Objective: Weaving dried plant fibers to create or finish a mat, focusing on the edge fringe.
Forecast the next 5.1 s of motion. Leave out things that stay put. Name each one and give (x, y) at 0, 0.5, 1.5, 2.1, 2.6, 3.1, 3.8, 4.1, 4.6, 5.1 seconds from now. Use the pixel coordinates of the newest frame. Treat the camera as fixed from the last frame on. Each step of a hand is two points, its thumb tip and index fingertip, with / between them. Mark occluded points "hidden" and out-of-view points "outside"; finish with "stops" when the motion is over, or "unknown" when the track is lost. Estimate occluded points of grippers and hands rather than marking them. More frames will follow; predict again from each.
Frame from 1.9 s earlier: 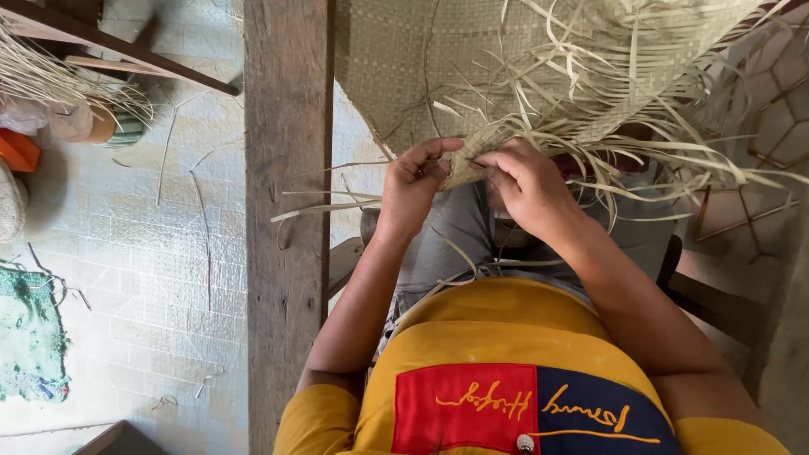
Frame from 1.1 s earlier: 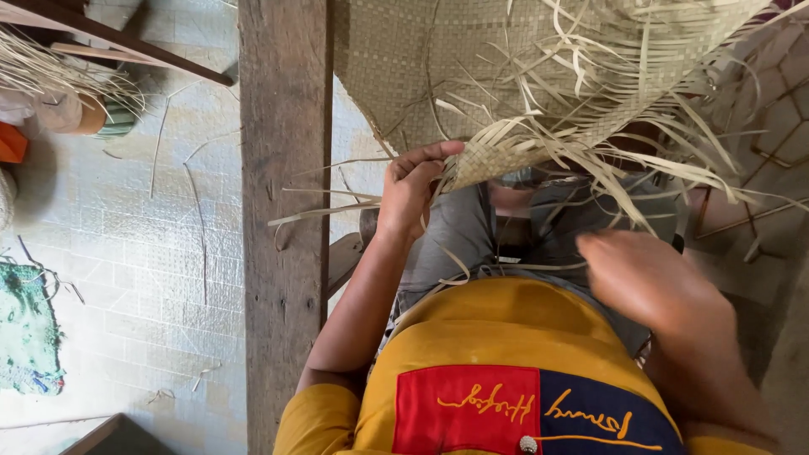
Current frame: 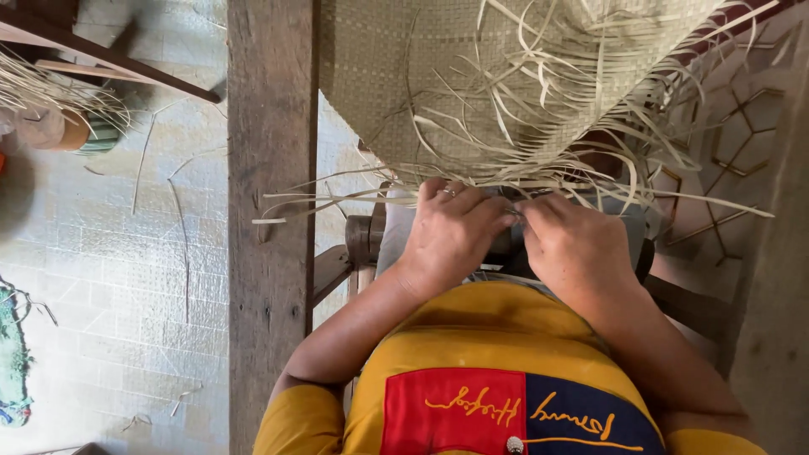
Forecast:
woven straw mat with loose fringe: (499, 78) (499, 78) (479, 85) (460, 126) (446, 130) (443, 128) (452, 126) (453, 126) stops
thin metal weaving needle with magenta end: (516, 210) (501, 198) hidden hidden (455, 212) (450, 205) (447, 200) (446, 200) (445, 196) (453, 208)
left hand: (513, 218)/(507, 203) (493, 200)/(489, 203) (446, 224)/(446, 178) (443, 213)/(438, 207) (439, 217)/(426, 205) (363, 194)/(394, 187) (416, 184)/(419, 188) (415, 186)/(418, 191) (412, 194)/(417, 195) (428, 189)/(426, 202)
right hand: (535, 212)/(532, 212) (508, 201)/(511, 205) unknown

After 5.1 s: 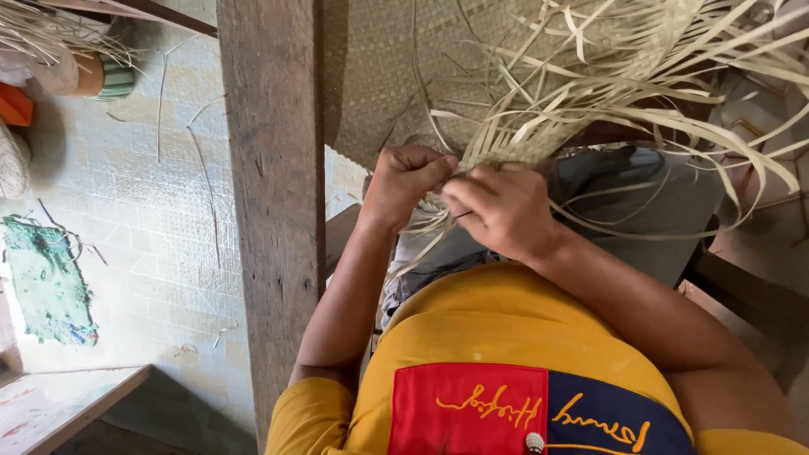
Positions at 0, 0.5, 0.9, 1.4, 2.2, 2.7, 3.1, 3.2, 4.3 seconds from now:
thin metal weaving needle with magenta end: (485, 185) (494, 199) (487, 243) (501, 210) (485, 200) (476, 193) (472, 192) (472, 193) (530, 172)
right hand: (446, 195)/(446, 184) (480, 174)/(480, 178) (469, 210)/(458, 211) (474, 185)/(478, 186) (572, 153)/(532, 162) (481, 190)/(478, 190) (484, 195)/(475, 196) (485, 196)/(475, 196) (469, 202)/(469, 200)

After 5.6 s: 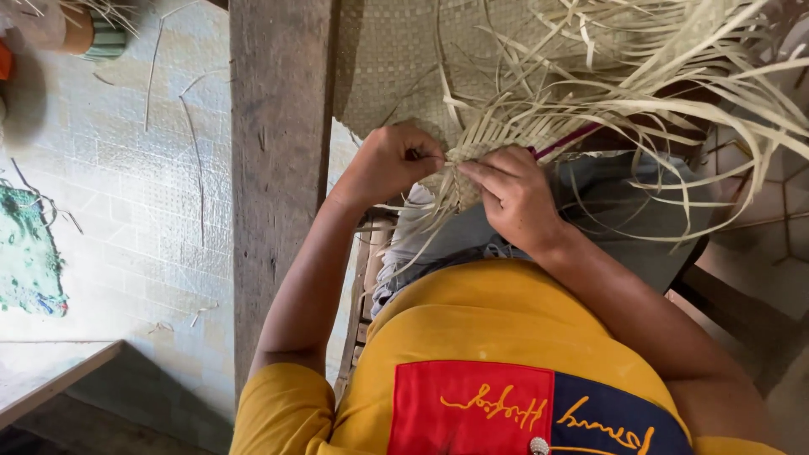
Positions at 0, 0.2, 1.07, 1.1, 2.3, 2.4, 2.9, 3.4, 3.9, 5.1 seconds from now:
woven straw mat with loose fringe: (506, 73) (503, 72) (497, 87) (496, 88) (487, 96) (489, 97) (488, 98) (491, 97) (495, 96) (499, 91)
thin metal weaving needle with magenta end: (531, 154) (528, 152) (540, 168) (539, 168) (487, 189) (488, 190) (487, 189) hidden hidden hidden
left hand: (441, 163)/(443, 156) (443, 167)/(442, 160) (460, 180)/(458, 176) (460, 181)/(458, 176) (462, 185)/(463, 181) (463, 183)/(462, 181) (471, 181)/(465, 171) (479, 185)/(475, 181) (483, 179)/(480, 183) (484, 173)/(482, 183)
right hand: (479, 167)/(460, 158) (480, 169)/(455, 162) (490, 190)/(466, 179) (490, 190)/(467, 179) (483, 192)/(491, 176) (484, 191)/(492, 175) (486, 184)/(488, 175) (487, 184)/(487, 183) (497, 191)/(494, 193) (513, 193)/(526, 176)

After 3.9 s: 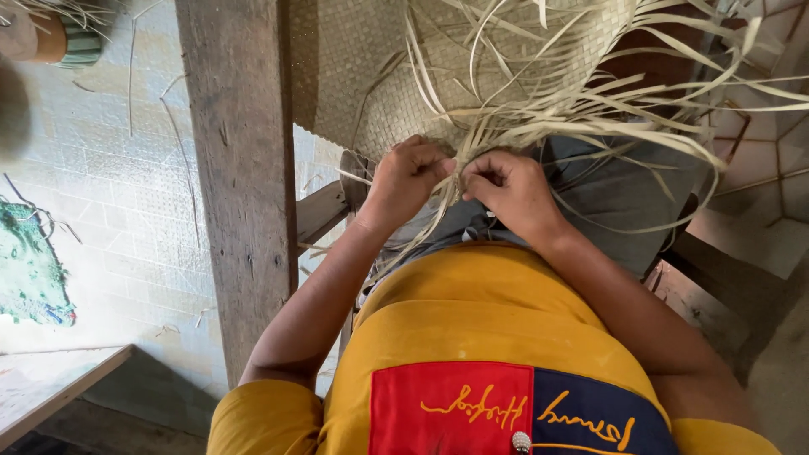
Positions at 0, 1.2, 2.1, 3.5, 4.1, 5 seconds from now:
woven straw mat with loose fringe: (458, 76) (458, 71) (451, 38) (460, 26) (443, 33) outside
left hand: (454, 163)/(452, 167) (450, 157)/(450, 167) (444, 141)/(438, 126) (435, 132)/(428, 134) (371, 114)/(368, 134) (373, 118)/(376, 136)
right hand: (467, 175)/(465, 176) (482, 175)/(493, 157) (449, 132)/(474, 139) (411, 110)/(423, 123) (578, 177)/(565, 182) (490, 75)/(490, 79)

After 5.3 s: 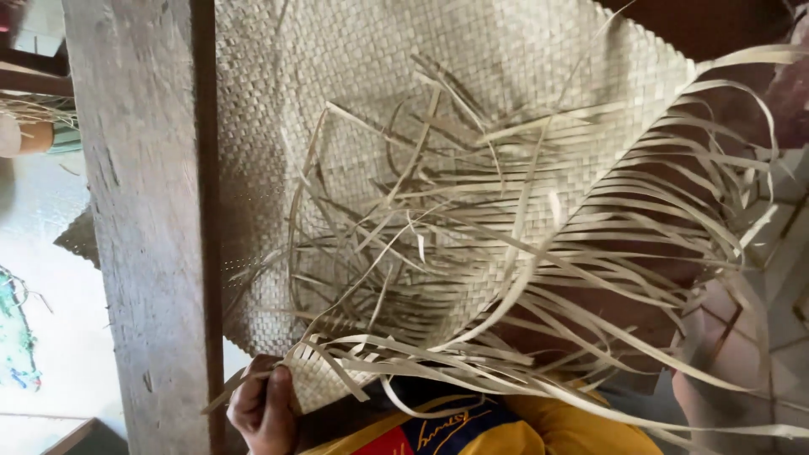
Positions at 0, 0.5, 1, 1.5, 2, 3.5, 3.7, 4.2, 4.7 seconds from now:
woven straw mat with loose fringe: (423, 171) (379, 222) (283, 342) (328, 441) (328, 442) (352, 394) (353, 393) (352, 390) (356, 384)
left hand: (281, 370)/(289, 384) (289, 386)/(296, 411) (294, 410)/(297, 411) outside/(367, 434) outside (381, 445)/(371, 402) (385, 447)/(372, 403) (382, 437)/(377, 403) (383, 428)/(376, 398)
right hand: (458, 225)/(460, 223) (437, 254)/(444, 248) outside outside outside outside outside outside outside

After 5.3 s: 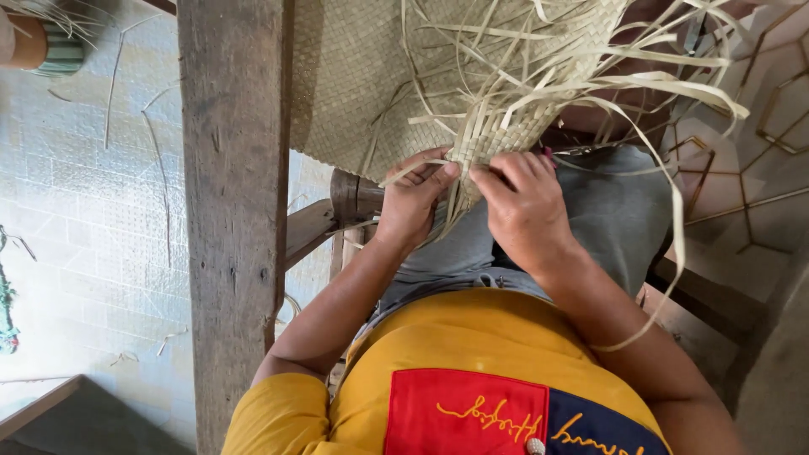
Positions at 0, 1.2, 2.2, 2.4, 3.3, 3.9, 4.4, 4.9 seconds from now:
woven straw mat with loose fringe: (447, 86) (455, 68) (463, 54) (460, 59) (443, 94) (441, 97) stops
thin metal weaving needle with magenta end: (512, 164) (533, 164) (537, 178) (537, 177) (534, 172) (530, 168) (531, 165) hidden
left hand: (452, 164)/(450, 149) (451, 186)/(457, 182) (465, 194)/(478, 192) (466, 195)/(471, 186) (451, 183)/(453, 176) stops
right hand: (486, 169)/(472, 173) (482, 171)/(474, 171) (473, 187)/(473, 184) (474, 188)/(471, 186) (477, 182)/(470, 179) (482, 181)/(465, 179) (486, 182)/(464, 180) (491, 187)/(468, 183)

